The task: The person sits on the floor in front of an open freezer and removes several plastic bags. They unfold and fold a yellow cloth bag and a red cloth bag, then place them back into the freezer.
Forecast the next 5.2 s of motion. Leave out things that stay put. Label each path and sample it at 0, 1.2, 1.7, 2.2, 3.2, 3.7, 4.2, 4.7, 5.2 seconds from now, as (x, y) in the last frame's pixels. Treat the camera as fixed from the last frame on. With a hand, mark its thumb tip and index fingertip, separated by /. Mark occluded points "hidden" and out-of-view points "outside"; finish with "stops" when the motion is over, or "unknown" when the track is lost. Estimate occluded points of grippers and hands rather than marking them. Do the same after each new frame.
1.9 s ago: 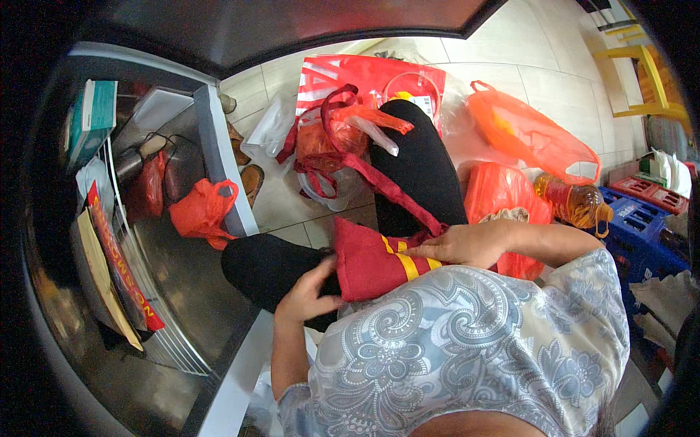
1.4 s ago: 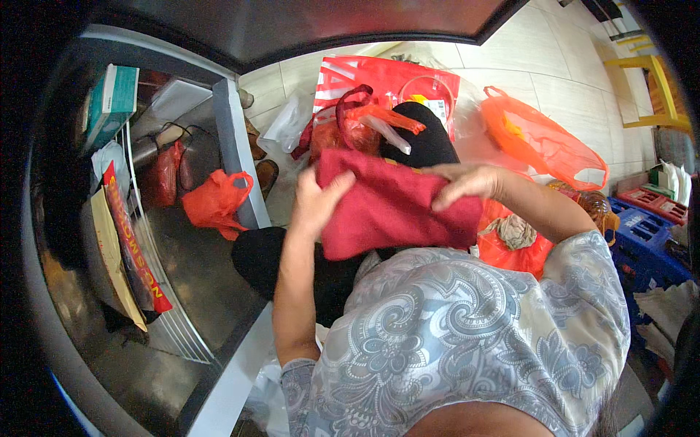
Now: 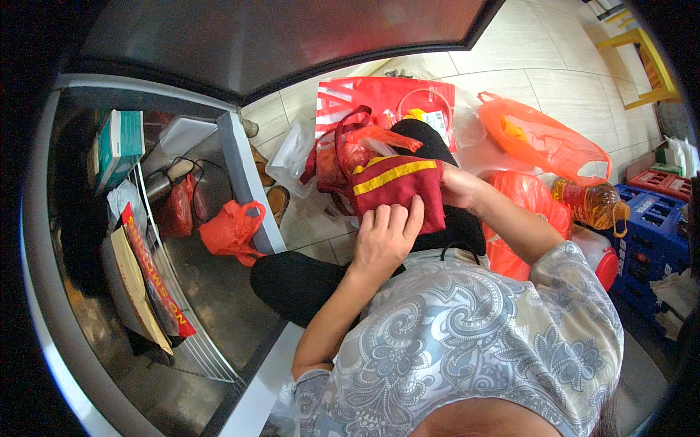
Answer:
dark red cloth with yellow stripes and straps: (398, 191) (427, 171) (412, 124) (398, 129) (367, 111) (367, 110) (398, 118) (389, 159) (401, 167)
left hand: (407, 223)/(416, 197) (401, 186)/(406, 131) (290, 166)/(321, 71) (370, 166)/(354, 98) (350, 126)/(336, 114) (375, 153)/(350, 106) (389, 169)/(353, 118) (387, 180)/(375, 151) (369, 207)/(369, 147)
right hand: (413, 166)/(397, 168) (436, 165)/(415, 126) (442, 111)/(431, 80) (427, 128)/(404, 77) (371, 132)/(381, 95) (374, 150)/(366, 109) (402, 117)/(392, 103) (409, 165)/(404, 93) (438, 175)/(425, 148)

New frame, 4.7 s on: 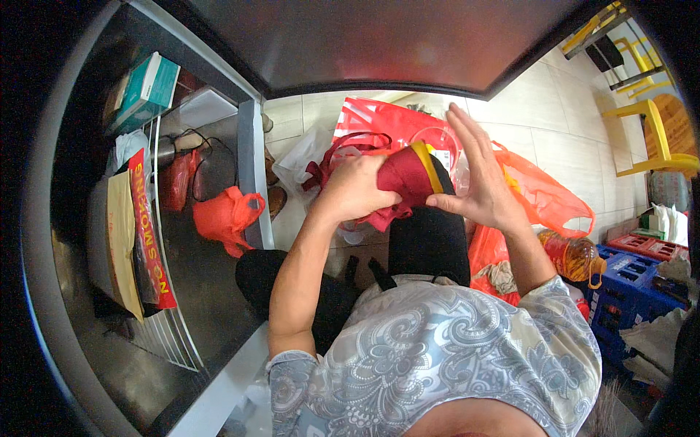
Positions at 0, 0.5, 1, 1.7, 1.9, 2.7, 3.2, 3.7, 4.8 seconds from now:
dark red cloth with yellow stripes and straps: (407, 180) (414, 190) (433, 132) (412, 133) (423, 154) (448, 212) (404, 167) (401, 166) (392, 180)
left hand: (402, 198)/(395, 170) (381, 219)/(392, 165) (427, 229)/(426, 220) (405, 198)/(392, 197) (407, 227)/(404, 230) (385, 229)/(397, 203) (387, 209)/(375, 202) (374, 199)/(379, 202) (375, 212)/(366, 188)
right hand: (428, 188)/(441, 125) (444, 205)/(436, 179) (449, 150)/(452, 129) (430, 150)/(423, 134) (442, 170)/(416, 151) (431, 189)/(398, 184) (412, 177)/(422, 168) (408, 169)/(382, 176) (384, 195)/(380, 212)

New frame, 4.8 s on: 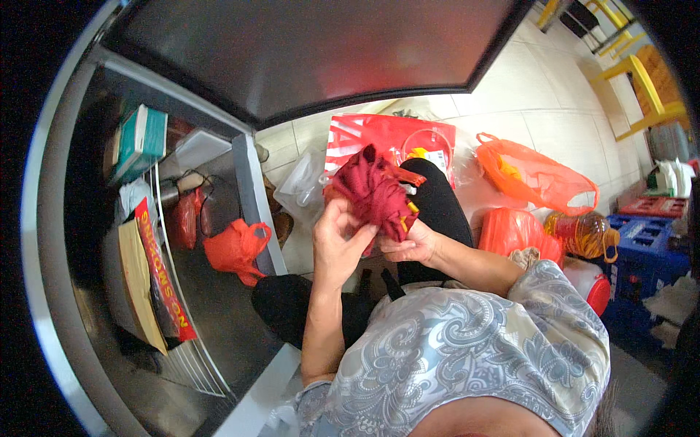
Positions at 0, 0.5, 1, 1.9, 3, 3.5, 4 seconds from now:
dark red cloth with yellow stripes and straps: (374, 194) (343, 211) (358, 203) (513, 184) (531, 170) stops
left hand: (371, 225)/(359, 204) (344, 222)/(323, 230) (349, 230)/(337, 208) (368, 253)/(364, 227) (352, 255)/(349, 245) (234, 250)/(218, 246) (246, 246)/(223, 230)
right hand: (379, 207)/(377, 224) (358, 216)/(343, 244) (366, 214)/(354, 230) (511, 195)/(500, 197) (511, 172)/(518, 165) (368, 239)/(351, 232) (358, 239)/(347, 238)

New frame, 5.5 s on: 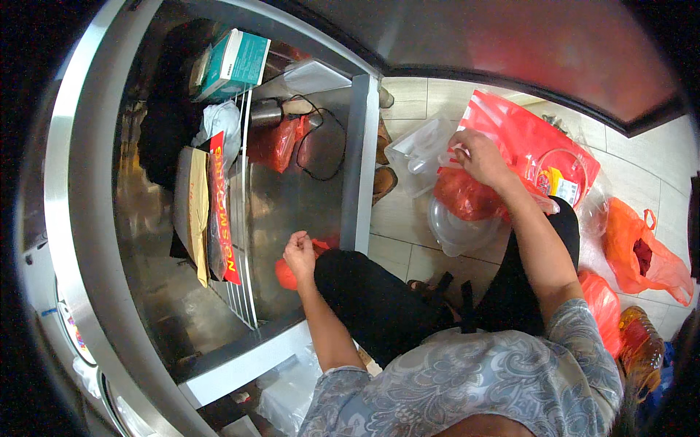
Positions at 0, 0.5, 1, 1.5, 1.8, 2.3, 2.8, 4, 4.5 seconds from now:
steel and black electric appliance with cord: (264, 113) (264, 113) (264, 113) (264, 113) (264, 113) (264, 113) (264, 113) (272, 109) (279, 116)
left hand: (310, 237)/(302, 232) (355, 240)/(342, 209) (347, 245)/(343, 215) (355, 231)/(344, 203) (361, 213)/(346, 188) (360, 213)/(349, 192) (270, 127)/(245, 120) (262, 99)/(249, 112) (285, 111)/(252, 118)
right hand: (460, 152)/(454, 144) (474, 193)/(457, 163) (478, 182)/(465, 152) (479, 184)/(475, 170) (468, 178)/(467, 170) (419, 288)/(408, 264) (431, 311)/(422, 280) (445, 314)/(438, 283) (431, 297)/(425, 271)

